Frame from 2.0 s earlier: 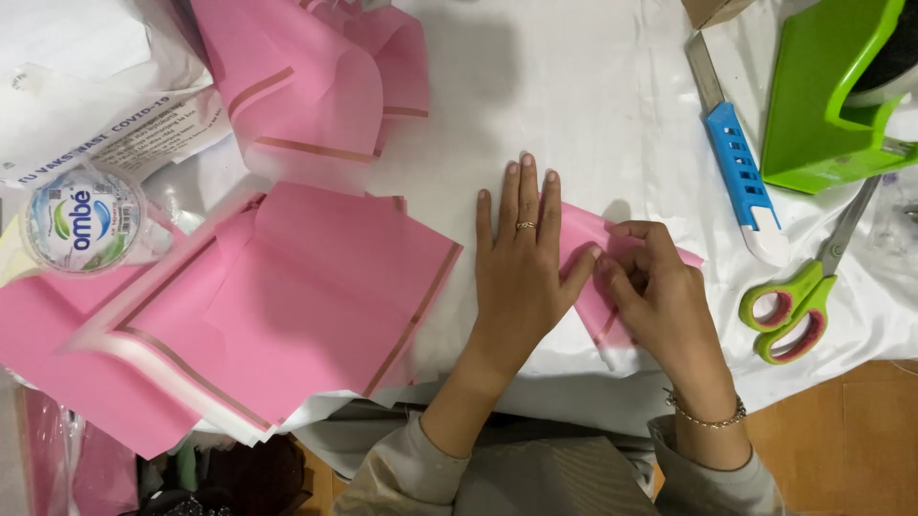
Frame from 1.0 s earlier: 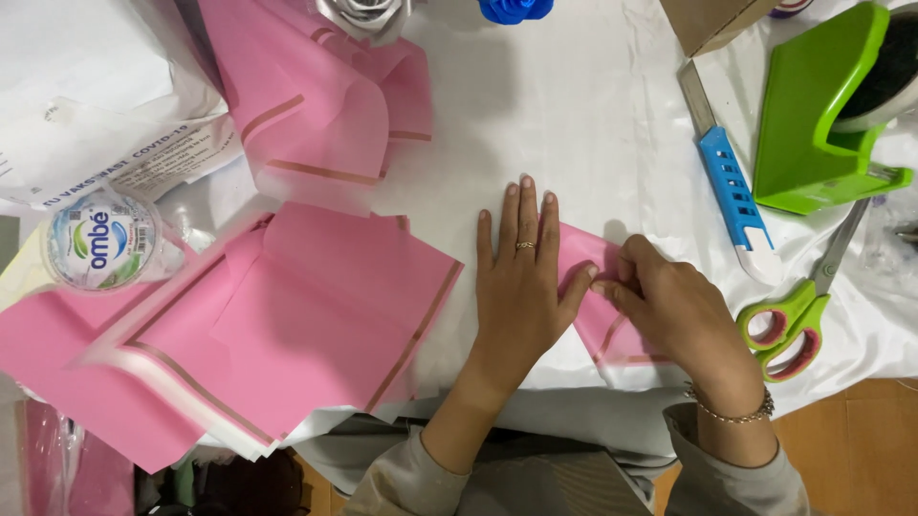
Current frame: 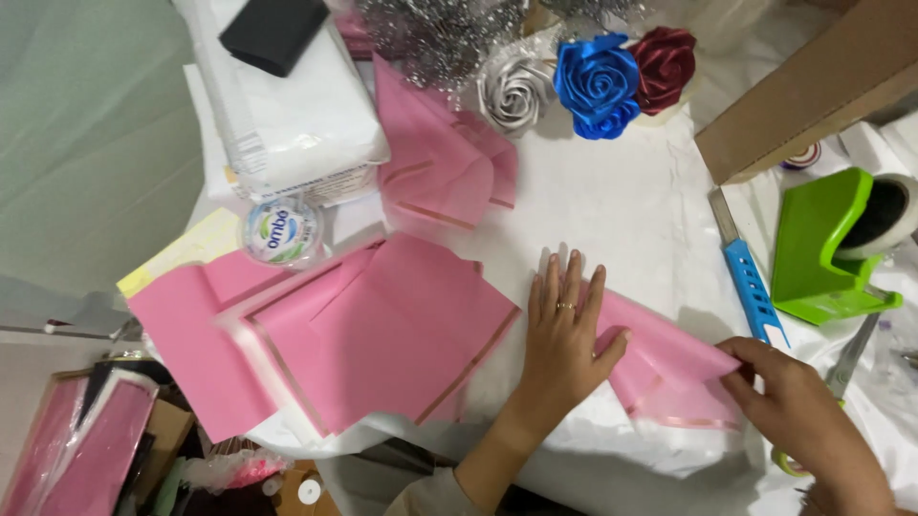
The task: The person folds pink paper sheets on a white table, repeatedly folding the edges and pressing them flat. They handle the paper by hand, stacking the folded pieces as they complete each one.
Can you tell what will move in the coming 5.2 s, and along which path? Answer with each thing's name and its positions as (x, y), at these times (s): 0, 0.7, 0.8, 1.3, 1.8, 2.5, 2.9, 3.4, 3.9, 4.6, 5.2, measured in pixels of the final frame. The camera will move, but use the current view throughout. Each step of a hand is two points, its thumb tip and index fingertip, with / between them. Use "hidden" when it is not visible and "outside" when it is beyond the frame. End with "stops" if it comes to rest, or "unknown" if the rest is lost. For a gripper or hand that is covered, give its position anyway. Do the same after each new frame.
pink paper sheet folded into a cone: (657, 358) (467, 214) (443, 188) (433, 172) stops
pink paper sheet with gold stripe: hidden hidden hidden hidden (435, 331) (572, 313) (614, 337) (623, 339) (617, 340) (632, 357) (640, 352)
pink paper sheet with gold stripe: (413, 327) (413, 327) (413, 327) (426, 328) (427, 344) (571, 327) (609, 341) (606, 344) (603, 343) (613, 363) (615, 361)
creased pink paper sheet with gold stripe: hidden hidden hidden hidden (366, 304) (396, 346) stops
left hand: (627, 329)/(603, 271) (349, 365)/(306, 323) (356, 361)/(313, 318) (358, 349)/(322, 307) (377, 374)/(366, 393) (643, 427)/(634, 405) (651, 424)/(649, 402) (658, 425)/(655, 357) (650, 415)/(654, 360) (708, 457)/(688, 403) (706, 461)/(669, 412)
right hand: (726, 374)/(711, 359) (528, 224)/(526, 234) (501, 194)/(502, 189) (506, 213)/(523, 182) (503, 326)/(495, 310) (642, 393)/(644, 371) (654, 404)/(651, 379) (659, 408)/(664, 384) (717, 428)/(653, 378) (710, 403)/(662, 382) (723, 447)/(668, 400)

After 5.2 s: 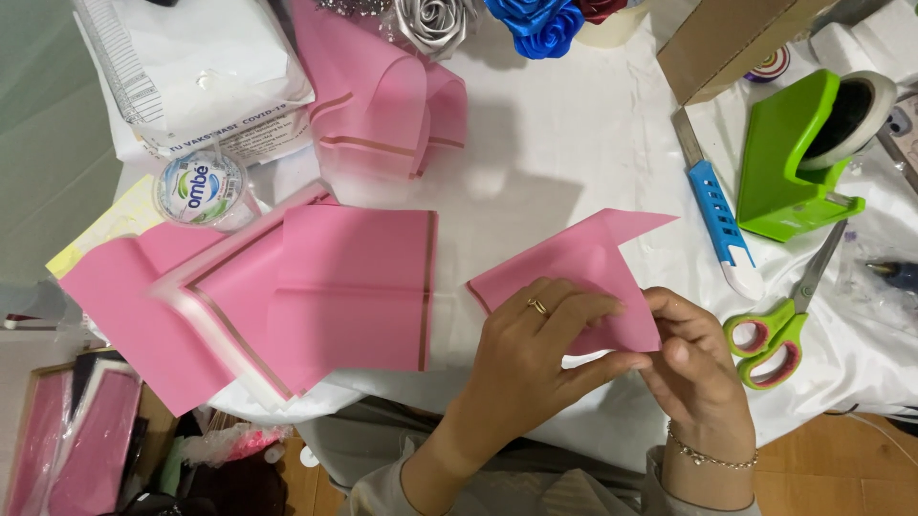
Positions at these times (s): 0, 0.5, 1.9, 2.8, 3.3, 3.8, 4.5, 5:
pink paper sheet with gold stripe: (588, 261) (593, 262) (608, 250) (736, 199) (576, 247) (600, 255) (607, 262) (611, 266)
pink paper sheet with gold stripe: (562, 272) (566, 273) (549, 267) (383, 285) stops
left hand: (647, 355)/(613, 313) (648, 366)/(616, 314) (604, 326)/(590, 322) (340, 307)/(308, 272) unknown
right hand: (672, 346)/(624, 311) (658, 363)/(624, 319) (599, 325)/(609, 315) (776, 239)/(781, 246) (559, 313)/(562, 311) (595, 316)/(607, 321) (607, 308)/(606, 319) (615, 309)/(628, 335)

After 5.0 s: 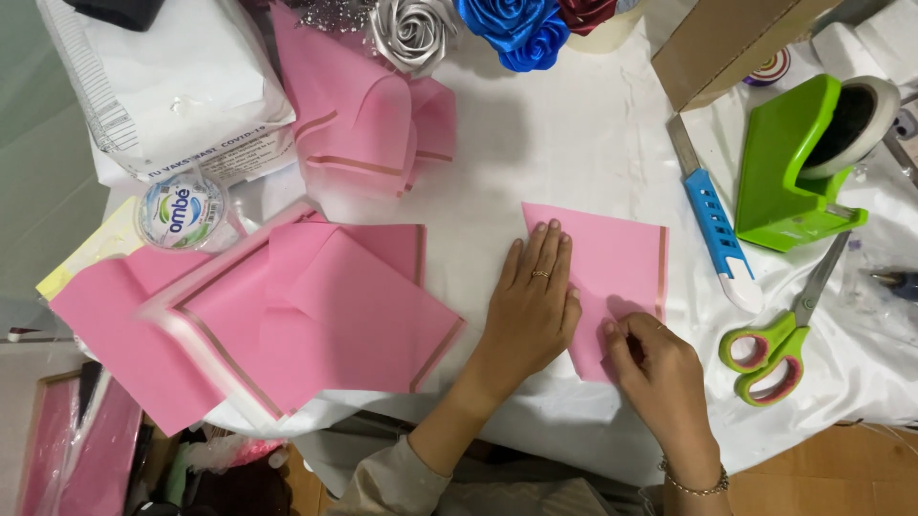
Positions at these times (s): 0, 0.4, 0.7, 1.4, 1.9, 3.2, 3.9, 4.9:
left hand: (567, 286)/(567, 237) (562, 267)/(558, 219) (562, 262)/(556, 214) (594, 288)/(559, 218) (606, 307)/(561, 219) (606, 308)/(558, 217) (608, 308)/(558, 216) (599, 280)/(558, 216)
right hand: (610, 328)/(624, 354) (619, 329)/(628, 352) (623, 332)/(635, 355) (880, 238)/(889, 227) (843, 189)/(843, 189) (760, 259)/(759, 257) (602, 281)/(623, 227) (597, 356)/(619, 268)

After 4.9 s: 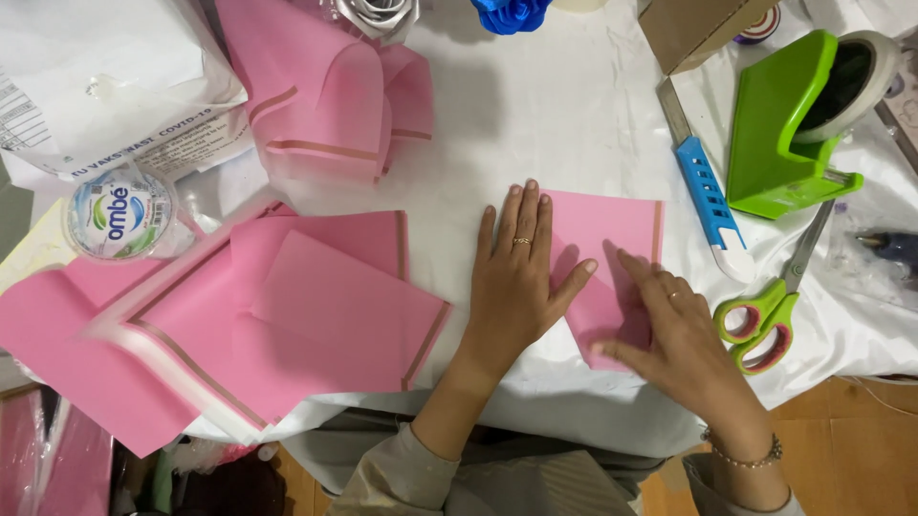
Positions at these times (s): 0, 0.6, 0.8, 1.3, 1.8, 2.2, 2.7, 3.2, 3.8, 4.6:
pink paper sheet with gold stripe: (600, 272) (608, 277) (609, 279) (606, 279) (597, 288) (594, 287) (600, 294) stops
left hand: (593, 264)/(547, 198) (589, 272)/(548, 199) (592, 274)/(548, 201) (594, 278)/(548, 200) (595, 276)/(555, 197) (594, 277)/(548, 200) (578, 240)/(548, 191) (591, 251)/(550, 191) stops
right hand: (593, 343)/(612, 249) (661, 339)/(687, 265) (705, 285)/(699, 237) (669, 244)/(663, 242) (638, 298)/(629, 289) (638, 309)/(630, 297) (665, 337)/(637, 323) (855, 142)/(831, 155) (858, 172)/(848, 183) (840, 211)/(831, 220)

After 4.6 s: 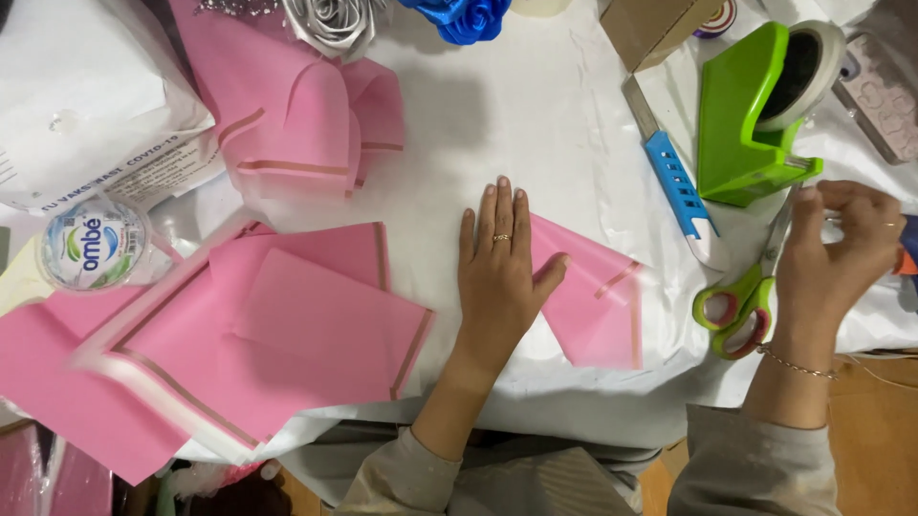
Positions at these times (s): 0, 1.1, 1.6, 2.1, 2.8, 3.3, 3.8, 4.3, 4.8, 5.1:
pink paper sheet with gold stripe: (585, 291) (571, 291) (571, 295) (579, 295) (595, 216) (283, 118) stops
left hand: (567, 248)/(522, 193) (569, 276)/(521, 196) (542, 255)/(520, 200) (549, 248)/(521, 200) (329, 389)/(341, 335) (118, 507)/(107, 478) outside/(73, 509) outside outside/(83, 508) (138, 504)/(104, 492)
right hand: (806, 194)/(798, 203) (579, 266)/(613, 204) (568, 269)/(592, 207) (586, 294)/(618, 216) (685, 216)/(699, 199) (326, 82)/(321, 72) (262, 208)/(229, 156) (440, 356)/(353, 337) (446, 341)/(383, 330) (440, 336)/(388, 328)

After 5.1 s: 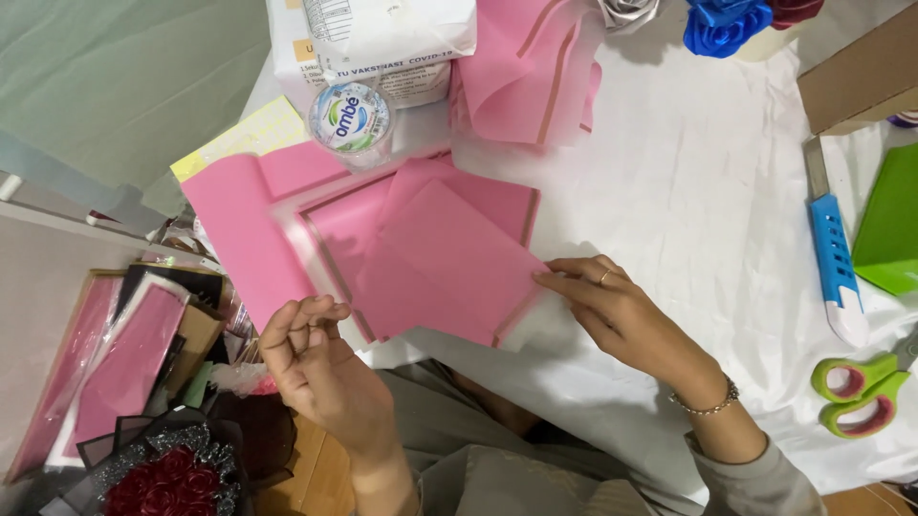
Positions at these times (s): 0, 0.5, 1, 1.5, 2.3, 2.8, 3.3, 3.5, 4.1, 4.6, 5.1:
pink paper sheet with gold stripe: (462, 258) (607, 252) (700, 287) (670, 299) (641, 305) (651, 316) (654, 322) (654, 319) (653, 317) (654, 316) (660, 313)
left hand: (314, 333)/(295, 311) (394, 310)/(385, 281) (711, 322)/(717, 276) (686, 287)/(689, 236) (705, 293)/(683, 229) (660, 254)/(648, 203) (678, 294)/(647, 204) (683, 299)/(649, 205) (682, 300)/(649, 202) (684, 298)/(650, 199) (690, 297)/(655, 200)
right hand: (577, 301)/(535, 276) (686, 273)/(674, 271) (768, 341)/(753, 325) (758, 302)/(764, 264) (699, 349)/(678, 324) (710, 345)/(686, 321) unknown

